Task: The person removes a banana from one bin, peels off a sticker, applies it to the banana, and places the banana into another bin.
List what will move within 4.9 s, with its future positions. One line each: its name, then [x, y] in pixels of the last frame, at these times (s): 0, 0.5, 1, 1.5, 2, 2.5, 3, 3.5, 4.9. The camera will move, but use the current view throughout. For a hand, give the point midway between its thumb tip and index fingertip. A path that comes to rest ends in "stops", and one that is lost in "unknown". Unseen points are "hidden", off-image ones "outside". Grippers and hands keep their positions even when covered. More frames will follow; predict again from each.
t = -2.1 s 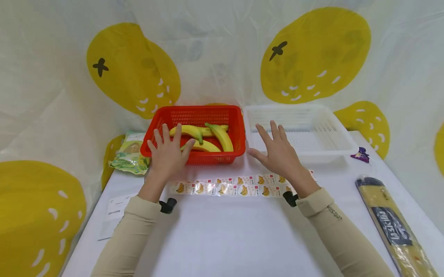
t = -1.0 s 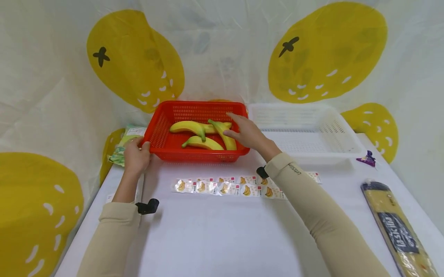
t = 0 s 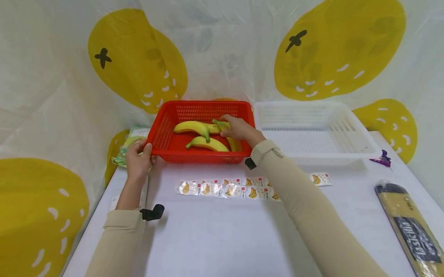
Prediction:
yellow banana with green tips: [232, 136] [230, 135] [227, 136] [226, 134] [225, 132] [227, 125] [234, 119] [248, 152] [266, 226]
right hand: [224, 127] [227, 129] [227, 131] [226, 129] [225, 125] [229, 115] [238, 107] [253, 139] [257, 214]

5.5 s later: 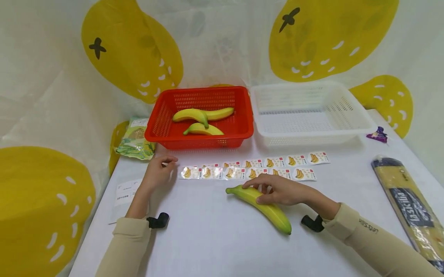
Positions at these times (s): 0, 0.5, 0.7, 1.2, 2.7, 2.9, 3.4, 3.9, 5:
white banana sticker: [191, 172] [192, 173] [191, 173] [194, 167] [198, 161] [198, 162] [195, 165] [196, 160] [195, 161]
left hand: [178, 162] [187, 172] [187, 173] [189, 167] [196, 160] [194, 159] [190, 161] [188, 162] [190, 151]
right hand: [254, 196] [253, 198] [253, 198] [252, 199] [202, 156] [203, 157] [201, 161] [203, 156] [204, 158]

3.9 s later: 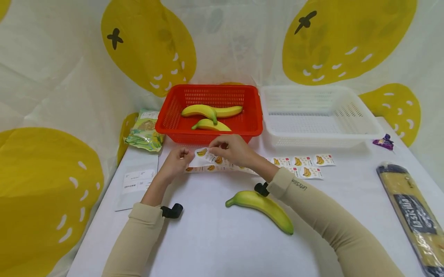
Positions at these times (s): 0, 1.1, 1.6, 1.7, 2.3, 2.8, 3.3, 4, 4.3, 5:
white banana sticker: [206, 155] [206, 155] [209, 156] [209, 157] [204, 155] [207, 156] [230, 153] [264, 189] [266, 200] [265, 202]
left hand: [197, 157] [200, 145] [204, 152] [204, 152] [200, 151] [202, 151] [225, 151] [260, 186] [262, 198] [261, 200]
right hand: [213, 152] [213, 153] [220, 153] [224, 156] [230, 155] [227, 154] [243, 158] [281, 196] [283, 206] [282, 208]

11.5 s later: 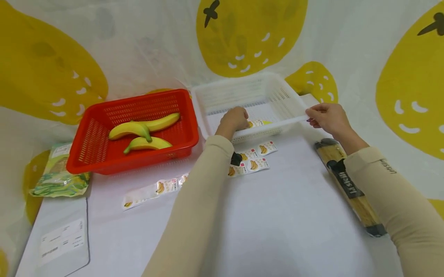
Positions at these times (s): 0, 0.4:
left hand: [252, 120] [243, 105]

